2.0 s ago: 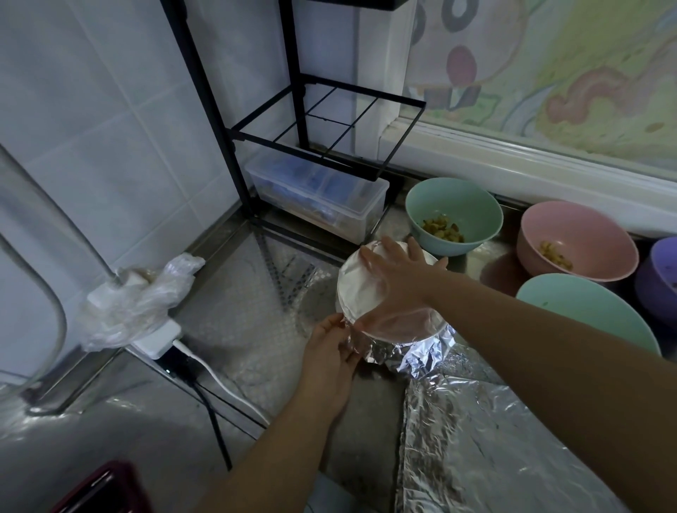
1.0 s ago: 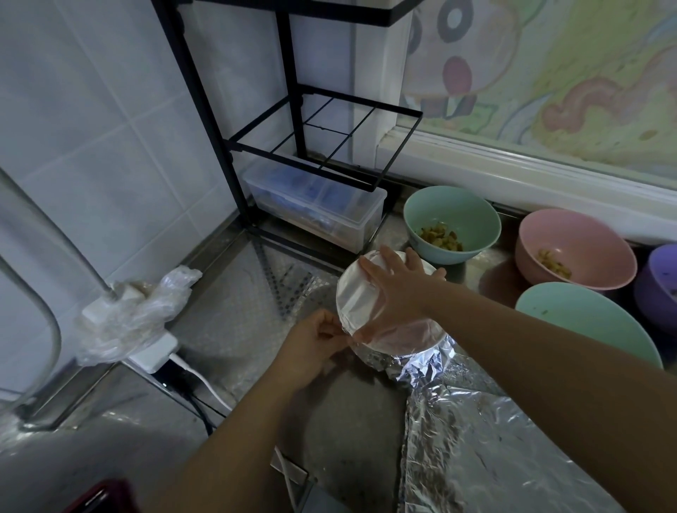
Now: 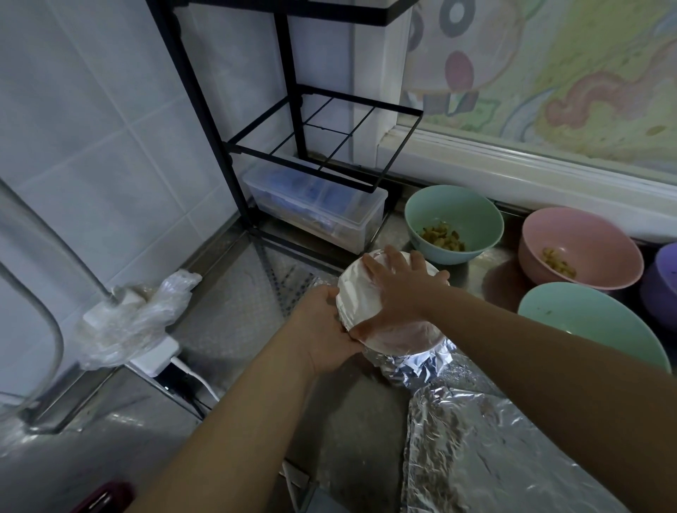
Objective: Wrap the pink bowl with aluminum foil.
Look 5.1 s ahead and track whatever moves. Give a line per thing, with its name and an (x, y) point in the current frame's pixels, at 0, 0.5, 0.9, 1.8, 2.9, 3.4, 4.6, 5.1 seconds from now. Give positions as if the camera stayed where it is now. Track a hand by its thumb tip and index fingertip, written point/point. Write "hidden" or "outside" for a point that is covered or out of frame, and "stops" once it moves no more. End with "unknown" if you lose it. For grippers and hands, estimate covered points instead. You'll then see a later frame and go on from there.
left hand: (351, 296)/(369, 301) (345, 276)/(333, 280) (330, 309)/(343, 301) (337, 359)/(338, 325) (347, 329)/(344, 325) (348, 329)/(338, 325) (353, 275)/(363, 281) (352, 267)/(350, 271)
right hand: (351, 339)/(364, 257) (351, 315)/(382, 245) (347, 323)/(369, 248) stops

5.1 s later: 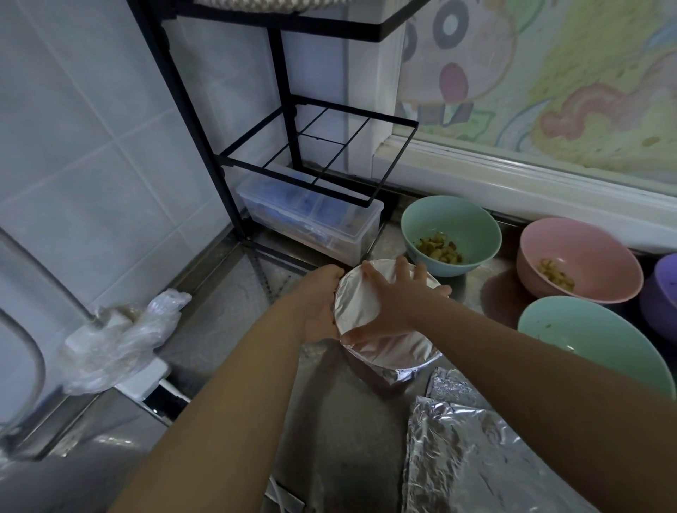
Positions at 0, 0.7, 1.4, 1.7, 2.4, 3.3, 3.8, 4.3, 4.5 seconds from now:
pink bowl: (388, 327) (392, 327) (400, 332) (395, 333) (394, 335) (397, 335) (393, 337) (401, 337) (400, 336)
aluminum foil sheet: (387, 314) (391, 316) (399, 322) (393, 321) (394, 322) (395, 324) (393, 326) (400, 325) (399, 323)
left hand: (348, 282)/(346, 286) (337, 288)/(350, 276) (349, 268)/(362, 268) (314, 317)/(328, 318) (356, 381)/(359, 348) (359, 358)/(347, 344) (338, 346)/(345, 338) (359, 329)/(347, 307) (333, 313)/(340, 310)
right hand: (343, 344)/(363, 262) (343, 342)/(363, 262) (358, 309)/(394, 251) (347, 354)/(359, 268) (337, 345)/(367, 267) (339, 347)/(366, 268) (347, 324)/(387, 260) (347, 329)/(382, 266) (352, 329)/(388, 259)

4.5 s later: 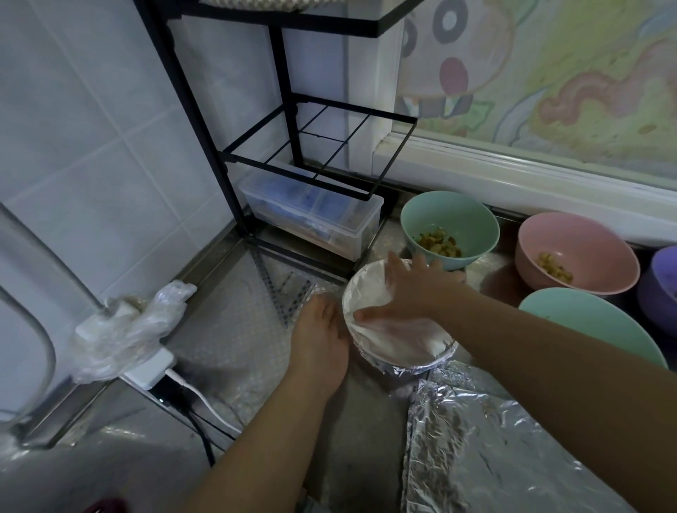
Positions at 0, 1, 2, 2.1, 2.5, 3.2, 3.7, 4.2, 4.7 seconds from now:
left hand: (334, 305)/(341, 301) (369, 362)/(366, 355) (370, 356)/(376, 356) (370, 355)/(376, 356) (402, 366)/(413, 368) (410, 362)/(402, 362) (428, 369)/(418, 368) stops
right hand: (353, 320)/(388, 253) (346, 335)/(367, 260) (347, 335)/(368, 261) (348, 336)/(368, 262) (370, 346)/(364, 261) (420, 367)/(429, 362) (434, 370)/(441, 348) (443, 357)/(448, 350) (440, 352)/(446, 343)

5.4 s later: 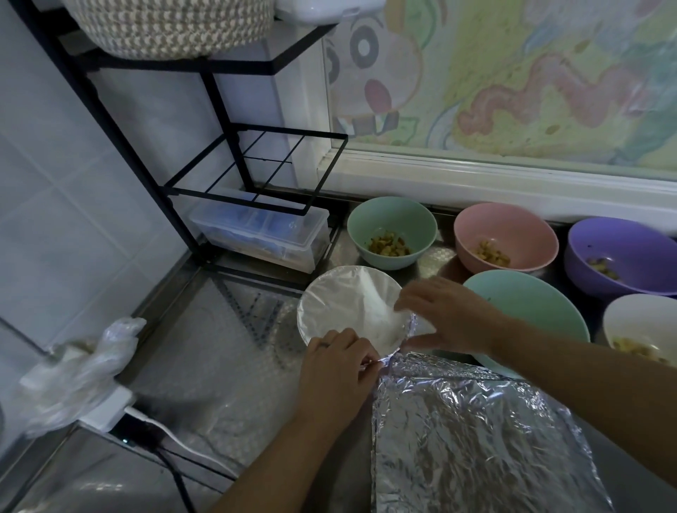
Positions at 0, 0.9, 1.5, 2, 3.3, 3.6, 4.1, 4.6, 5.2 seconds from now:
pink bowl: (354, 323) (349, 325) (355, 327) (354, 334) (359, 344) (360, 346) (370, 335) (364, 334) (356, 328)
aluminum foil sheet: (354, 314) (349, 317) (356, 319) (355, 329) (359, 341) (360, 343) (369, 328) (362, 322) (355, 313)
left hand: (381, 364)/(370, 368) (389, 360)/(377, 358) (315, 309)/(306, 295) (300, 298)/(309, 299) (316, 296)/(330, 303) (316, 299)/(328, 302) (290, 308)/(291, 304) (342, 367)/(346, 361) (342, 374)/(343, 366)
right hand: (402, 343)/(396, 312) (399, 312)/(398, 318) (392, 344)/(385, 348) (399, 291)/(401, 294) (367, 284)/(363, 298) (342, 283)/(347, 300) (397, 284)/(394, 297) (349, 381)/(360, 284) (357, 356)/(371, 269)

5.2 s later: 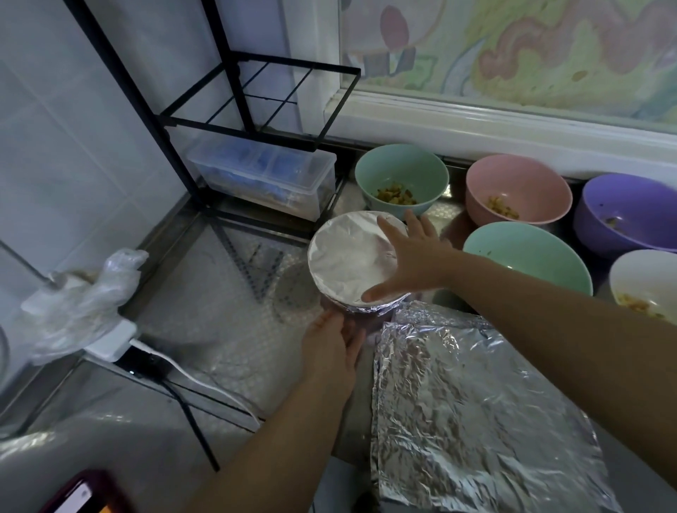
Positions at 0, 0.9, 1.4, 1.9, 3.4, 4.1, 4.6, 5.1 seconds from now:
pink bowl: (362, 275) (362, 272) (363, 272) (362, 267) (363, 265) (378, 263) (390, 263) (391, 262)
aluminum foil sheet: (361, 260) (361, 260) (362, 259) (361, 250) (361, 251) (378, 254) (390, 254) (391, 253)
left hand: (346, 320)/(347, 311) (345, 309)/(341, 314) (339, 306)/(342, 301) (334, 307)/(331, 296) (343, 305)/(349, 294) (339, 257)/(369, 256) (368, 271)/(388, 275) (362, 287)/(370, 280)
right hand: (362, 301)/(378, 218) (355, 305)/(368, 221) (354, 304)/(369, 219) (335, 282)/(357, 205) (327, 287)/(341, 209) (340, 288)/(362, 209) (416, 275)/(439, 239) (427, 294)/(417, 273)

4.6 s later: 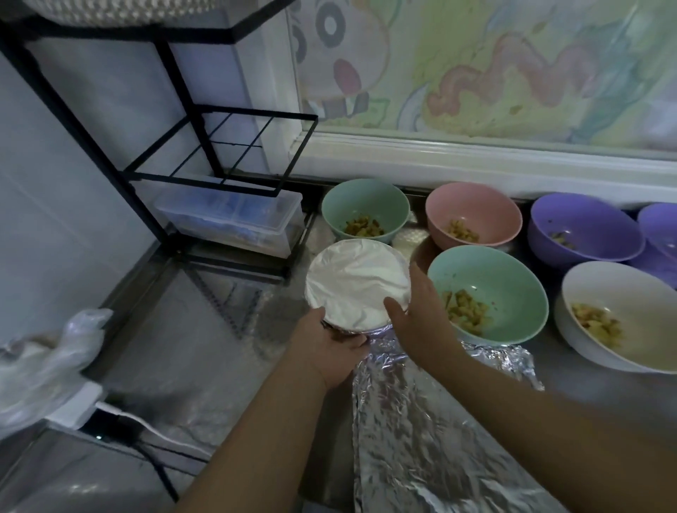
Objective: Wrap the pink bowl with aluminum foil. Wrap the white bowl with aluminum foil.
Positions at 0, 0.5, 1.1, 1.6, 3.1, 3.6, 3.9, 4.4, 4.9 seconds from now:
aluminum foil sheet: (436, 439) (436, 439) (436, 439) (436, 439) (356, 446) (361, 432) (364, 414) (466, 305) (470, 263)
stack of aluminum foil sheets: (436, 435) (436, 435) (436, 435) (436, 435) (354, 429) (371, 425) stops
mint green bowl with food: (487, 296) (487, 296) (487, 296) (487, 296) (487, 296) (487, 296) (487, 296) (483, 303) (479, 308)
left hand: (339, 305)/(359, 307) (335, 321)/(343, 312) (335, 320)/(343, 314) (333, 325)/(339, 316) (288, 385)/(270, 349) (294, 355)/(270, 328) (285, 344)/(268, 369) (355, 283)/(354, 299) (357, 267)/(363, 279)
right hand: (386, 304)/(405, 267) (399, 321)/(389, 300) (398, 318)/(389, 305) (384, 322)/(382, 321) (402, 388)/(432, 402) (410, 372)/(419, 379) (424, 348)/(427, 356) (517, 259)/(509, 288) (520, 337)/(516, 307)

